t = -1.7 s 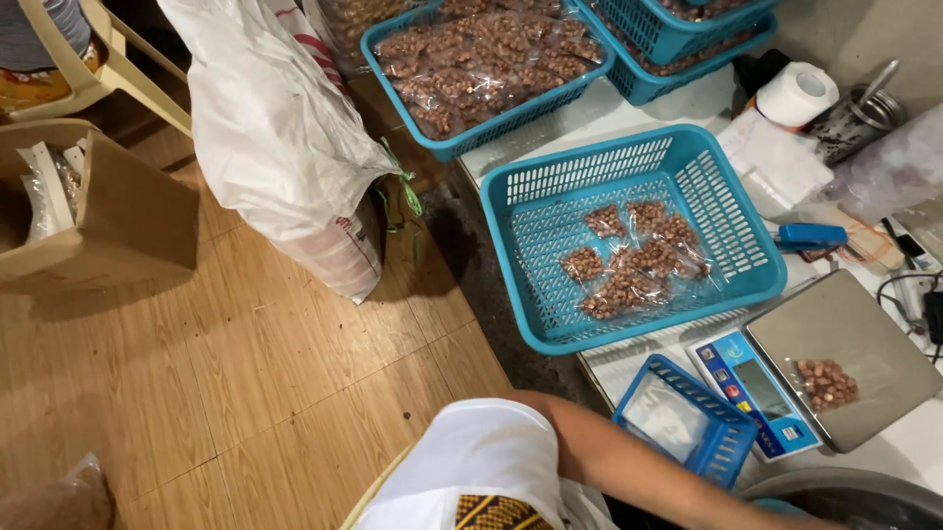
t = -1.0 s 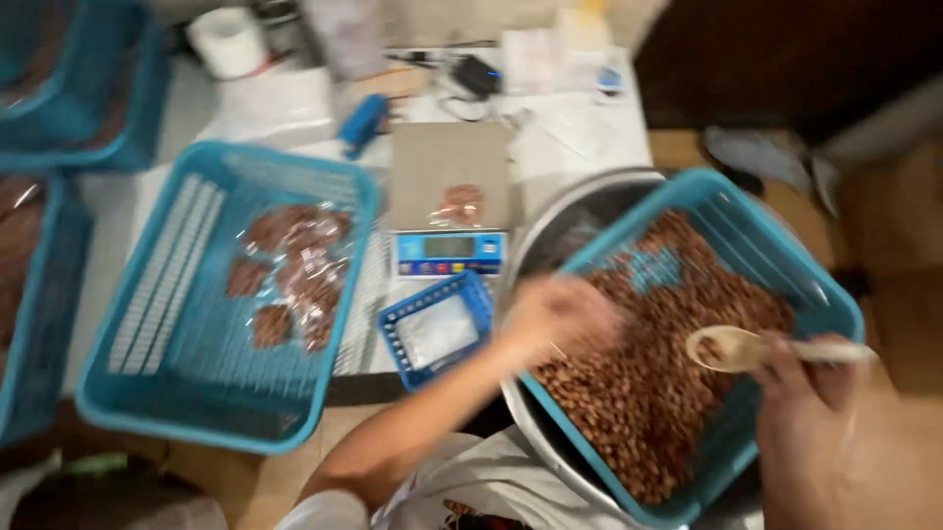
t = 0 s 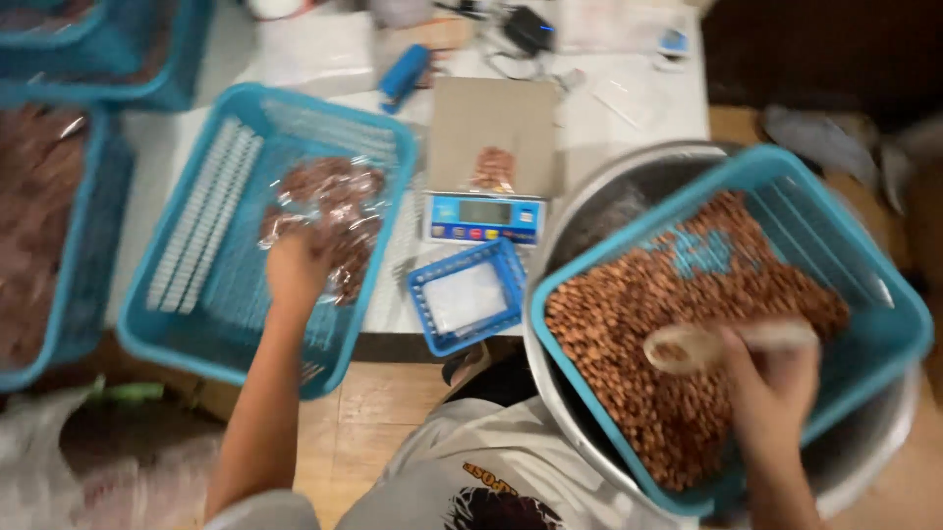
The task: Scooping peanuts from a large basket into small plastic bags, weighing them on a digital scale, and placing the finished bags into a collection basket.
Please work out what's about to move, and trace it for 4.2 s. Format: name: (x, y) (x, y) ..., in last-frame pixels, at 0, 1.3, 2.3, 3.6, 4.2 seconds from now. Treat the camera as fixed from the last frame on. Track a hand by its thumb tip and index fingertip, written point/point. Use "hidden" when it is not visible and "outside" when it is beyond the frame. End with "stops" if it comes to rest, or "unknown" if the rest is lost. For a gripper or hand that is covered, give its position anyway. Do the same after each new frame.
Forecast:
cream plastic spoon: (715, 343) (749, 332) (786, 335) (720, 410) (657, 313)
small clear peanut bag: (494, 169) (494, 169) (473, 111) (329, 333) (329, 333)
small clear peanut bag: hidden (676, 345) (498, 169) stops
left hand: (325, 237)/(315, 248) (680, 350)/(687, 308) (475, 100)/(456, 69) (416, 286)/(425, 270) (512, 263)/(511, 258)
right hand: (734, 332)/(760, 337) (750, 319)/(780, 326) (810, 325)/(852, 336) (731, 397)/(758, 379) (673, 298)/(694, 291)

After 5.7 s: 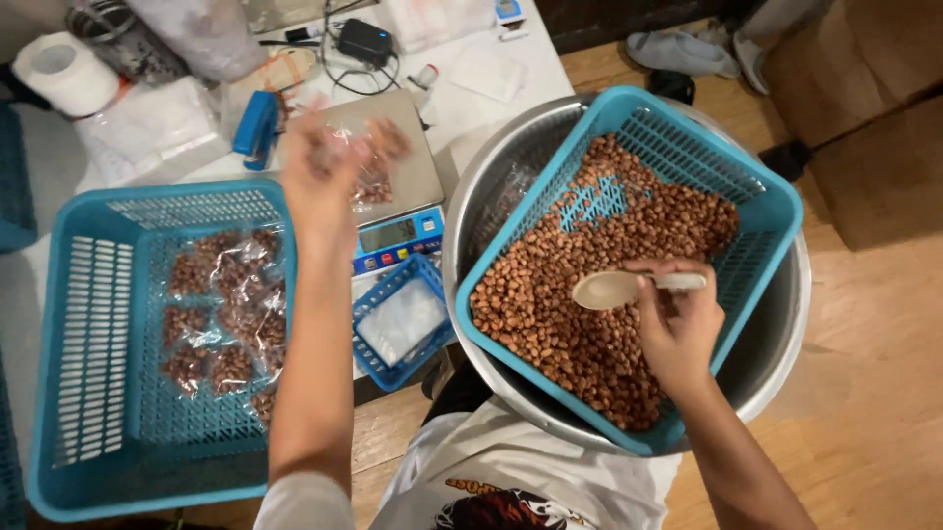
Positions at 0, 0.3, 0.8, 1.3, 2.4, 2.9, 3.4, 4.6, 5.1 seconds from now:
cream plastic spoon: (629, 287) (614, 281) (598, 290) (605, 289) (550, 336) (635, 346) (578, 265) (662, 241) (651, 283)
small clear peanut bag: (368, 144) (529, 327) (573, 368) (487, 285) (491, 387) (226, 423) stops
small clear peanut bag: hidden hidden hidden hidden hidden hidden (409, 297) (588, 302) (439, 222)
left hand: (362, 144)/(333, 112) (505, 284)/(524, 286) (594, 358)/(593, 326) (490, 254)/(513, 283) (483, 363)/(500, 331) (223, 418)/(222, 424) (428, 328)/(435, 308) (600, 287)/(597, 256) (437, 190)/(447, 190)
right hand: (642, 276)/(661, 272) (628, 272)/(650, 271) (612, 280)/(632, 277) (617, 279)/(638, 273) (575, 334)/(574, 339) (643, 339)/(634, 333) (576, 258)/(590, 247) (683, 225)/(705, 220) (664, 269)/(679, 264)

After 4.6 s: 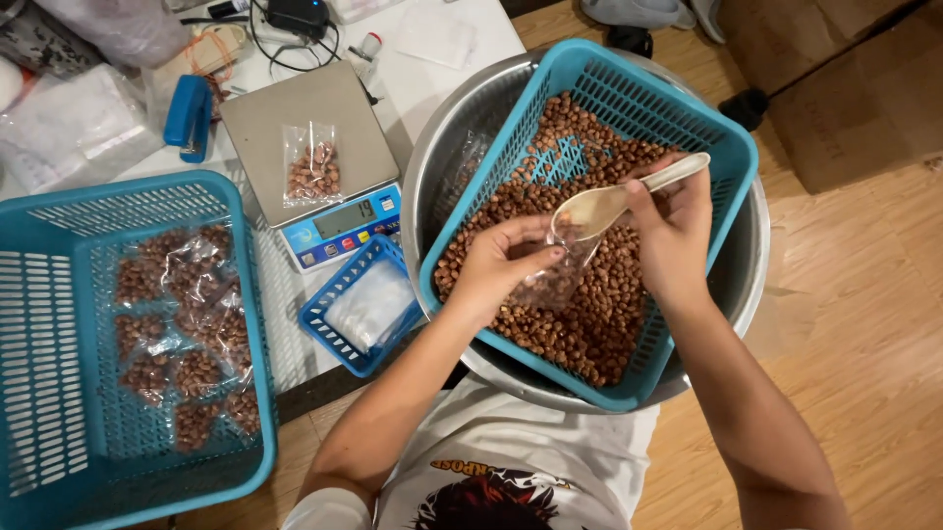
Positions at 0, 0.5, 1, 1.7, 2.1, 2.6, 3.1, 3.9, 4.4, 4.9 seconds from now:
cream plastic spoon: (619, 199) (612, 242) (604, 248) (529, 187) (543, 241) (619, 219) (637, 215) (617, 234) (567, 253) (582, 263)
small clear peanut bag: (312, 168) (312, 168) (197, 167) (214, 422) stops
small clear peanut bag: (553, 268) (389, 200) (309, 184) (309, 184) (309, 184) (309, 184) (309, 184) (299, 147) (546, 344) (518, 349)
small clear peanut bag: hidden hidden hidden hidden (376, 284) (532, 267) (532, 270) (305, 177) stops
left hand: (561, 251)/(557, 220) (381, 166)/(393, 165) (216, 154)/(169, 150) (371, 319)/(370, 307) (382, 282)/(385, 277) (545, 277)/(542, 237) (524, 262)/(521, 243) (303, 148)/(273, 128) (543, 314)/(555, 305) (509, 321)/(528, 321)
right hand: (638, 180)/(659, 172) (623, 227)/(637, 220) (617, 231)/(636, 223) (526, 185)/(531, 174) (549, 226)/(558, 214) (633, 205)/(659, 197) (652, 198)/(671, 194) (631, 220)/(651, 211) (579, 239)/(600, 227) (592, 248)/(607, 235)

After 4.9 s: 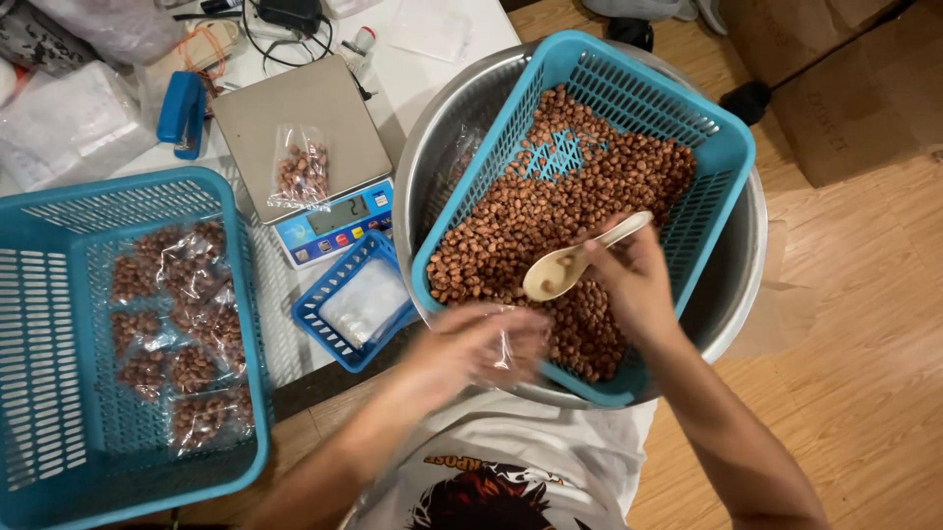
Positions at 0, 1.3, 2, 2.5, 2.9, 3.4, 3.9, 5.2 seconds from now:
cream plastic spoon: (578, 259) (542, 247) (618, 213) (590, 246) (603, 245) (565, 234) (538, 256) (590, 243)
small clear peanut bag: (511, 346) (141, 425) stops
small clear peanut bag: (301, 169) (301, 169) (301, 169) (301, 169) (259, 130) (464, 274) (522, 341) hidden
small clear peanut bag: hidden (370, 274) (557, 262) (420, 222) (293, 172) (293, 172) (293, 172) (133, 244)
left hand: (502, 318)/(522, 318) (362, 264)/(362, 258) (566, 257)/(567, 225) (426, 199)/(419, 196) (261, 127)/(257, 118) (430, 240)/(448, 233) (518, 298)/(546, 297) (103, 200)/(96, 199)
right hand: (588, 244)/(603, 231) (546, 248)/(560, 232) (625, 198)/(644, 200) (607, 218)/(629, 212) (621, 231)/(635, 227) (582, 219)/(603, 215) (551, 238)/(569, 228) (602, 227)/(624, 212)

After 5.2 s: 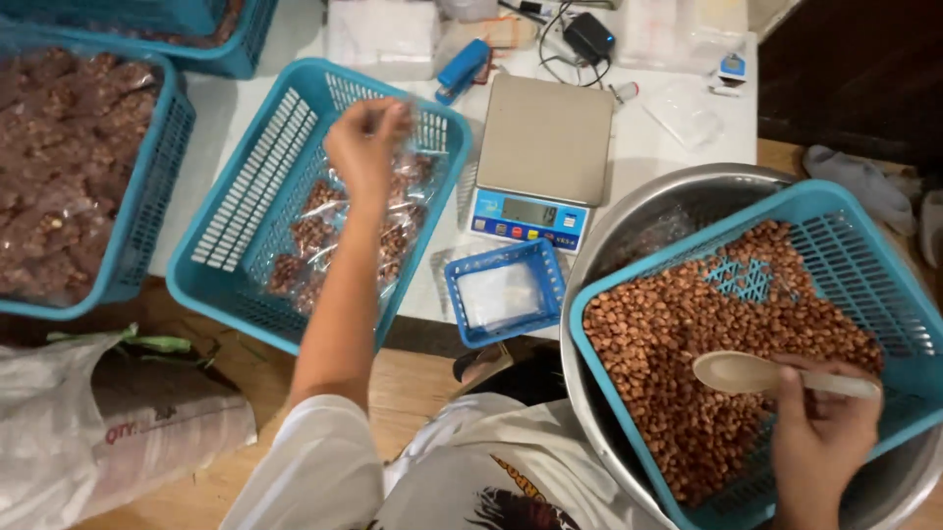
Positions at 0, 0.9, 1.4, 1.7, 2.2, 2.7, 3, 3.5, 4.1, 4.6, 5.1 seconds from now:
cream plastic spoon: (766, 377) (720, 336) (842, 369) (819, 353) (725, 379) (813, 370) (816, 376) (773, 312) (721, 368) (757, 376) (816, 378)
small clear peanut bag: (405, 152) (441, 168) stops
small clear peanut bag: hidden (517, 299) (690, 369) (713, 363) (687, 338) (705, 380) (725, 390) (628, 248) (551, 170) stops
small clear peanut bag: hidden hidden hidden hidden hidden hidden hidden hidden hidden (573, 286) (704, 388)
left hand: (405, 110)/(401, 106) (520, 321)/(525, 319) (697, 358)/(701, 335) (718, 353)/(729, 327) (697, 313)/(700, 305) (717, 366)/(723, 341) (735, 372)/(741, 347) (640, 241)/(640, 238) (535, 271)/(540, 262) (587, 264)/(592, 261) (723, 371)/(732, 347)
right hand: (789, 370)/(824, 371) (718, 327)/(740, 322) (864, 362)/(906, 376) (830, 348)/(840, 349) (721, 372)/(740, 366) (834, 363)/(871, 371) (840, 369)/(872, 384) (793, 302)/(807, 303) (720, 370)/(735, 367) (784, 370)/(804, 370) (831, 369)/(855, 378)

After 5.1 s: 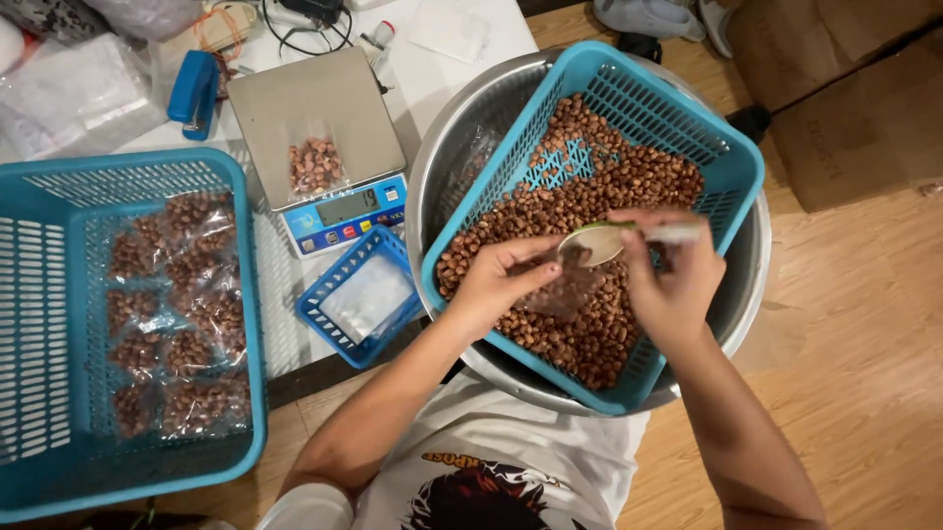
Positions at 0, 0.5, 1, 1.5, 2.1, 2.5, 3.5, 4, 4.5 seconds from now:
cream plastic spoon: (619, 240) (636, 249) (641, 280) (653, 279) (541, 244) (637, 221) (599, 261) (581, 233) (566, 254)
small clear peanut bag: (314, 163) (314, 163) (228, 127) (206, 228) (199, 215) stops
small clear peanut bag: (560, 287) (370, 185) (327, 151) (327, 151) (327, 151) (327, 151) (269, 103) (523, 303) (541, 338)
small clear peanut bag: hidden hidden hidden hidden (378, 273) (532, 265) (325, 150) stops
left hand: (560, 268)/(562, 239) (360, 159)/(365, 160) (216, 125)/(188, 101) (230, 232)/(230, 230) (363, 260)/(371, 262) (533, 273)/(530, 235) (281, 96)/(250, 72) (516, 268)/(529, 253) (551, 309)/(557, 301)
right hand: (627, 225)/(644, 225) (652, 228)/(678, 224) (656, 265)/(677, 259) (669, 267)/(686, 259) (544, 240)/(556, 232) (641, 209)/(668, 206) (605, 251)/(615, 244) (598, 221)/(621, 218) (578, 239)/(596, 232)

